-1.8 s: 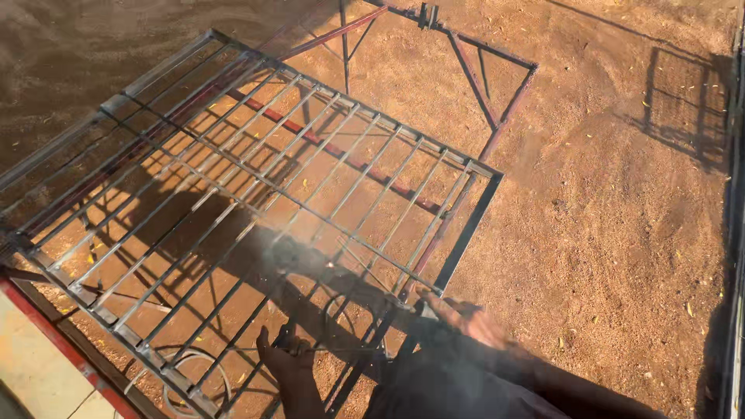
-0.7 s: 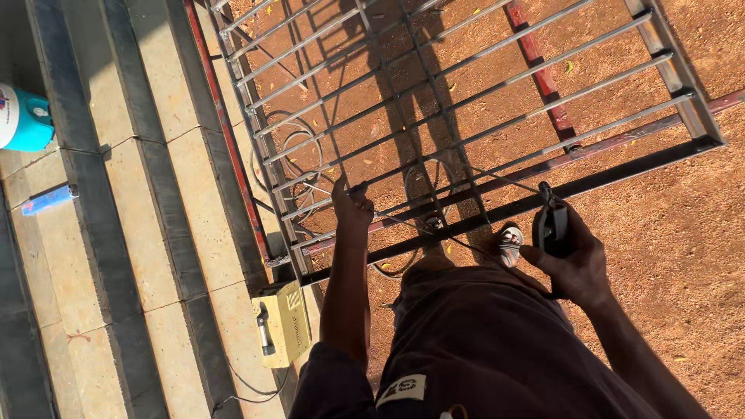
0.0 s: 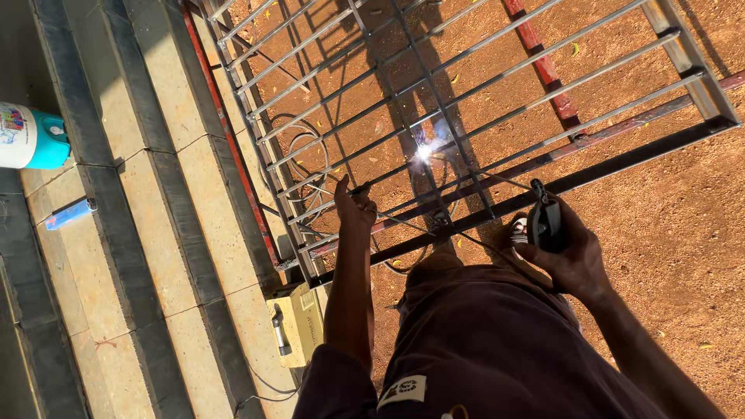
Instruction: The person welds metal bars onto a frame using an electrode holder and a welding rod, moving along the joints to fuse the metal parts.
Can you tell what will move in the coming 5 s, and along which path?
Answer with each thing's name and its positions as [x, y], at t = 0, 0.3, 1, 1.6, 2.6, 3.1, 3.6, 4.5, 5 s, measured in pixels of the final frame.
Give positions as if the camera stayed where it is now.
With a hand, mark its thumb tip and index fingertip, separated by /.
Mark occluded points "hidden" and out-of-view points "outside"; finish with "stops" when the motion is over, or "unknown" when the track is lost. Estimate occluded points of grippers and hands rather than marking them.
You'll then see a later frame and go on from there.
black electrode holder with clamped electrode: [545, 222] [541, 221] [535, 222] [537, 219] [567, 215] [560, 217] [552, 210] [510, 250] [462, 274]
spare welding rod: [382, 216] [380, 216] [380, 220] [378, 218] [369, 221] [370, 223] [367, 221] [391, 236] [401, 228]
left hand: [343, 177]/[366, 183] [341, 177]/[366, 183] [340, 177]/[369, 186] [338, 177]/[365, 185] [329, 182]/[355, 190] [326, 184]/[351, 192] [323, 180]/[345, 188] [352, 191]/[355, 192] [352, 186]/[359, 184]
right hand: [517, 250]/[548, 198] [514, 254]/[541, 201] [510, 240]/[528, 195] [509, 249]/[532, 196] [534, 245]/[557, 203] [535, 241]/[556, 196] [525, 238]/[540, 202] [495, 267]/[515, 222] [448, 283]/[473, 249]

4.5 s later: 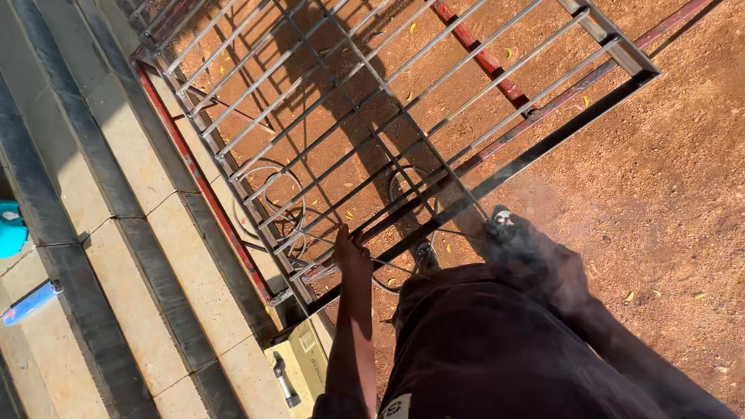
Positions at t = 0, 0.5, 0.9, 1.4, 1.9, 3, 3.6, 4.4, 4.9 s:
black electrode holder with clamped electrode: [512, 246] [473, 282] [474, 286] [475, 285] [475, 282] [457, 299] [457, 299] stops
spare welding rod: [390, 265] [399, 254] [406, 258] stops
left hand: [342, 229]/[344, 230] [342, 224]/[348, 221] [344, 230]/[358, 230] [343, 232]/[358, 231] [344, 230]/[360, 229] [348, 227]/[364, 223] [351, 223]/[367, 232] [331, 228]/[371, 227] [329, 233]/[373, 227]
right hand: [503, 266]/[509, 218] [461, 294]/[478, 254] [464, 299]/[479, 256] [465, 299]/[478, 257] [465, 297]/[484, 252] [450, 313]/[456, 272] [456, 314]/[458, 271] [450, 310]/[455, 267] [450, 312]/[456, 264]

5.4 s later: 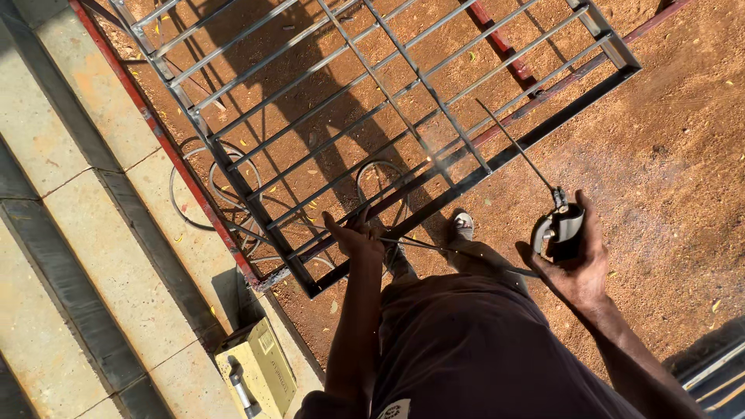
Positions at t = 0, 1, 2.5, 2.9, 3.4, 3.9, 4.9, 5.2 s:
black electrode holder with clamped electrode: [563, 230] [640, 79] [510, 110] [524, 114] [538, 127] [534, 140] stops
spare welding rod: [403, 242] [439, 216] [484, 296] [561, 280] [543, 156] [538, 162] [543, 157] [543, 156]
left hand: [319, 215]/[361, 209] [458, 212]/[446, 209] [499, 282]/[512, 298] [561, 256]/[542, 251] [565, 150]/[547, 154] [560, 153]/[544, 156] [567, 147]/[554, 150] [567, 146]/[555, 148]
right hand: [520, 247]/[578, 193] [649, 80]/[616, 60] [509, 122]/[490, 115] [521, 124]/[512, 123] [552, 145]/[519, 126] [549, 159]/[515, 131] [551, 156]/[529, 147] [552, 152]/[527, 145]

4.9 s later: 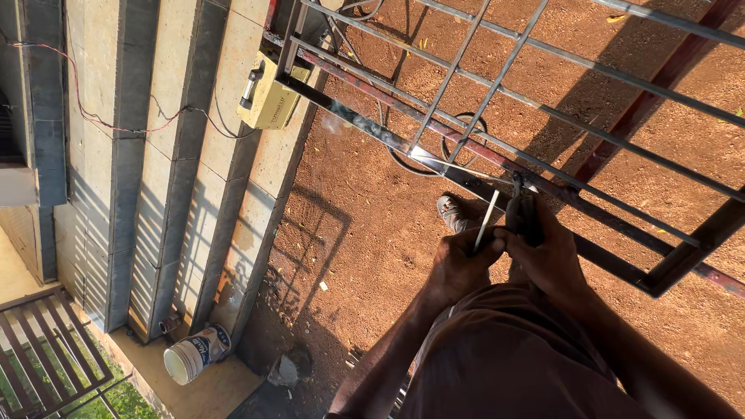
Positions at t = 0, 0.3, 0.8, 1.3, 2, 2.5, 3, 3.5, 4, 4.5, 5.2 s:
black electrode holder with clamped electrode: [523, 214] [524, 214] [521, 212] [515, 198] [497, 195] [510, 171] [674, 165] [596, 198] [642, 250] [620, 232] [612, 225]
spare welding rod: [485, 221] [487, 221] [487, 220] [479, 214] [471, 208] [485, 213] [474, 181] [542, 184] [604, 246] [606, 234] [584, 221]
left hand: [502, 242]/[505, 234] [503, 243]/[507, 235] [502, 241]/[505, 232] [494, 237]/[495, 226] [490, 227]/[491, 227] [494, 229]/[504, 218] [503, 211]/[509, 189] [542, 212]/[545, 211] [589, 251]/[594, 255] [612, 243]/[598, 250] [606, 239]/[578, 257]
right hand: [502, 235]/[512, 209] [509, 236]/[516, 206] [503, 234]/[512, 212] [489, 229]/[512, 177] [489, 236]/[498, 165] [490, 207]/[510, 136] [628, 188]/[700, 116] [548, 226]/[638, 195] [551, 254]/[702, 238] [583, 252]/[644, 216] [582, 248]/[633, 208]

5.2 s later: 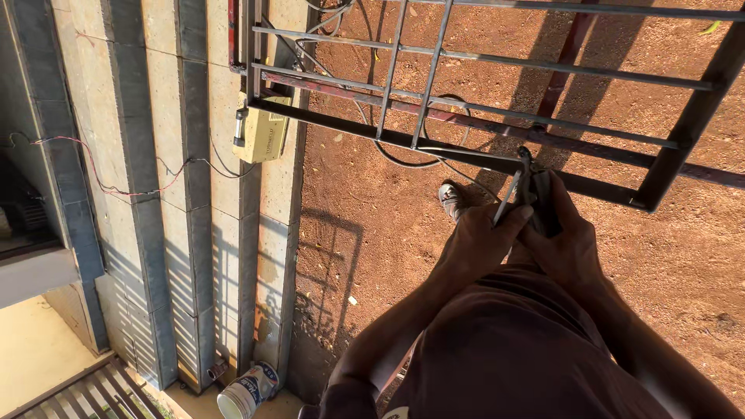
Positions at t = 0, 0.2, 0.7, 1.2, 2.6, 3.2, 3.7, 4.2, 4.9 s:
black electrode holder with clamped electrode: [538, 194] [538, 195] [539, 199] [541, 201] [467, 227] [360, 269] [298, 201] [280, 145] [272, 137]
spare welding rod: [506, 199] [508, 199] [507, 201] [511, 201] [426, 225] [332, 268] [295, 191] [288, 157] [288, 154]
left hand: [527, 211]/[515, 233] [529, 210]/[518, 228] [529, 214]/[527, 222] [533, 216]/[528, 226] [420, 230]/[431, 221] [328, 250]/[346, 245] [291, 188]/[289, 184] [284, 151]/[287, 147] [283, 145]/[293, 149]
right hand: [517, 223]/[553, 173] [519, 225]/[554, 174] [520, 227]/[554, 176] [523, 228]/[553, 178] [422, 236]/[485, 218] [328, 256]/[376, 274] [278, 213]/[309, 212] [260, 156]/[291, 152] [254, 144]/[279, 140]

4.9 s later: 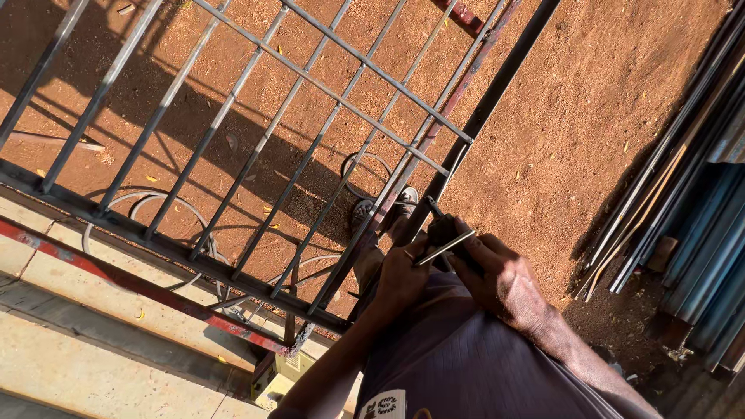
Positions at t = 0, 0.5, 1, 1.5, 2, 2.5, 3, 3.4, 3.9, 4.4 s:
black electrode holder with clamped electrode: [448, 235] [449, 231] [451, 230] [445, 227] [444, 227] [447, 224] [449, 225] [493, 212] [543, 199] [530, 178]
spare welding rod: [443, 248] [446, 237] [451, 235] [441, 242] [440, 238] [443, 234] [444, 230] [468, 222] [546, 189] [530, 157]
left hand: [434, 251]/[436, 243] [432, 250]/[436, 242] [436, 248]/[437, 242] [432, 247]/[435, 237] [427, 251]/[430, 239] [429, 247]/[429, 239] [431, 244]/[427, 234] [454, 242]/[459, 235] [524, 222]/[523, 218] [517, 192]/[504, 190]
right hand: [452, 261]/[456, 224] [450, 258]/[454, 217] [457, 255]/[459, 215] [453, 256]/[454, 217] [449, 256]/[452, 219] [452, 255]/[453, 221] [452, 251]/[454, 215] [491, 242]/[516, 199] [513, 236]/[575, 175] [497, 208]/[559, 156]

